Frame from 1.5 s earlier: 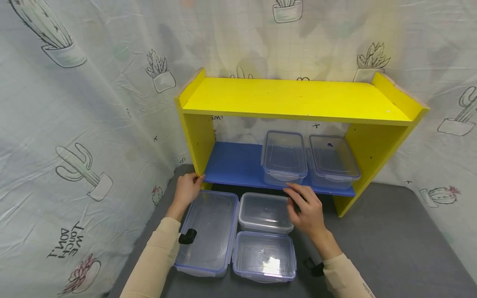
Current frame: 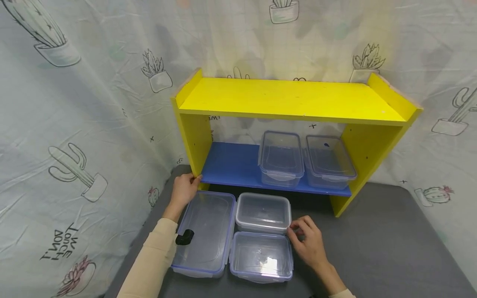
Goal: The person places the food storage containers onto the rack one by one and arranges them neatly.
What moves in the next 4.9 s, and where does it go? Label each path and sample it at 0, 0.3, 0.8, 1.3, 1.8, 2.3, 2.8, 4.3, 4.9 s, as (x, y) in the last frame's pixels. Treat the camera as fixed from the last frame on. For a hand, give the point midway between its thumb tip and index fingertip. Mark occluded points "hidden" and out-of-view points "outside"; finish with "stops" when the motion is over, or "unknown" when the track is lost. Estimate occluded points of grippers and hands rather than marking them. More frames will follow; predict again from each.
small clear container with blue-rimmed lid: (262, 257) (262, 257) (262, 257) (262, 257) (262, 258) (262, 261) (263, 262) (263, 251) (261, 242)
right hand: (289, 230) (289, 227) (287, 236) (282, 244) (280, 248) (280, 247) (282, 246) (287, 242) (287, 235)

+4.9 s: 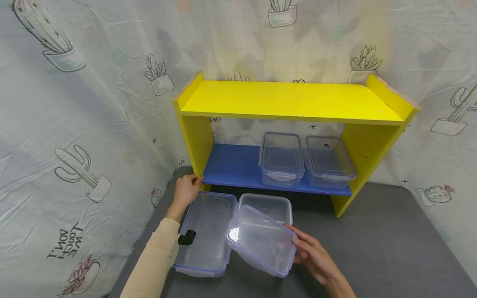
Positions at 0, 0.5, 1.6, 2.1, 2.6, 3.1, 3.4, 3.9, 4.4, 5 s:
small clear container with blue-rimmed lid: (262, 241) (254, 226) (247, 203) (245, 195) (241, 189) (240, 183) (238, 180) (234, 176) (233, 173) (232, 171)
right hand: (287, 234) (280, 225) (269, 212) (263, 207) (256, 201) (251, 199) (246, 197) (240, 194) (237, 190) (241, 196)

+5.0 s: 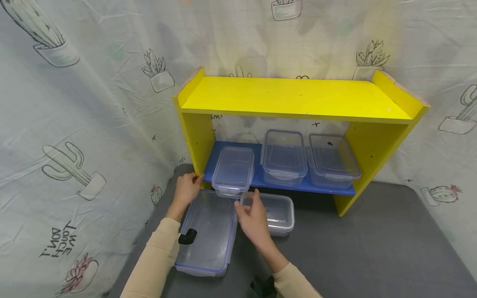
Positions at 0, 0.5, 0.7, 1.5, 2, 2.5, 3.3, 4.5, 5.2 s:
small clear container with blue-rimmed lid: (233, 171) (233, 171) (233, 170) (234, 163) (236, 158) (236, 155) stops
right hand: (243, 195) (228, 204) (228, 204) (225, 197) (226, 191) (228, 190) (229, 190) (275, 197) (331, 198)

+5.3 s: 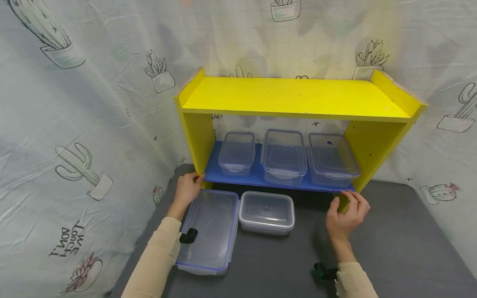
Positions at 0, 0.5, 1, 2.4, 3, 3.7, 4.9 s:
left hand: (200, 179) (200, 179) (200, 178) (173, 237) (180, 256) (173, 249) (166, 248)
right hand: (341, 196) (361, 192) (357, 184) (353, 189) stops

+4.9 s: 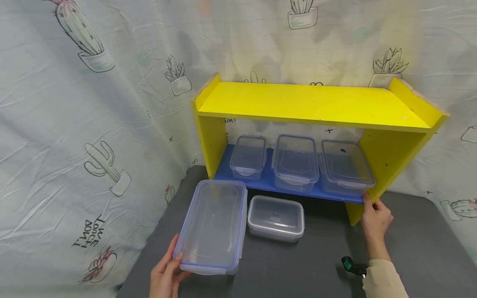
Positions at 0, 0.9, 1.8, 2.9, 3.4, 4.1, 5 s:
large clear container with blue-rimmed lid: (212, 225) (215, 208) (212, 191) (213, 156) (219, 147) (222, 131) (236, 118)
left hand: (177, 246) (171, 236) (164, 227) (164, 194) (167, 184) (166, 162) (180, 139)

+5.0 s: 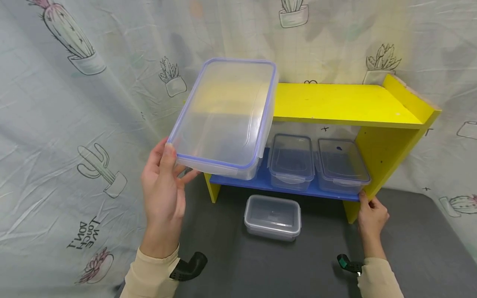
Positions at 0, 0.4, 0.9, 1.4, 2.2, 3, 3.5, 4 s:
large clear container with blue-rimmed lid: (227, 118) (232, 112) (241, 103) (249, 97) (258, 94) (267, 94) (281, 93) (300, 92)
left hand: (169, 140) (175, 128) (183, 110) (190, 98) (202, 86) (219, 93) (236, 95) (260, 97)

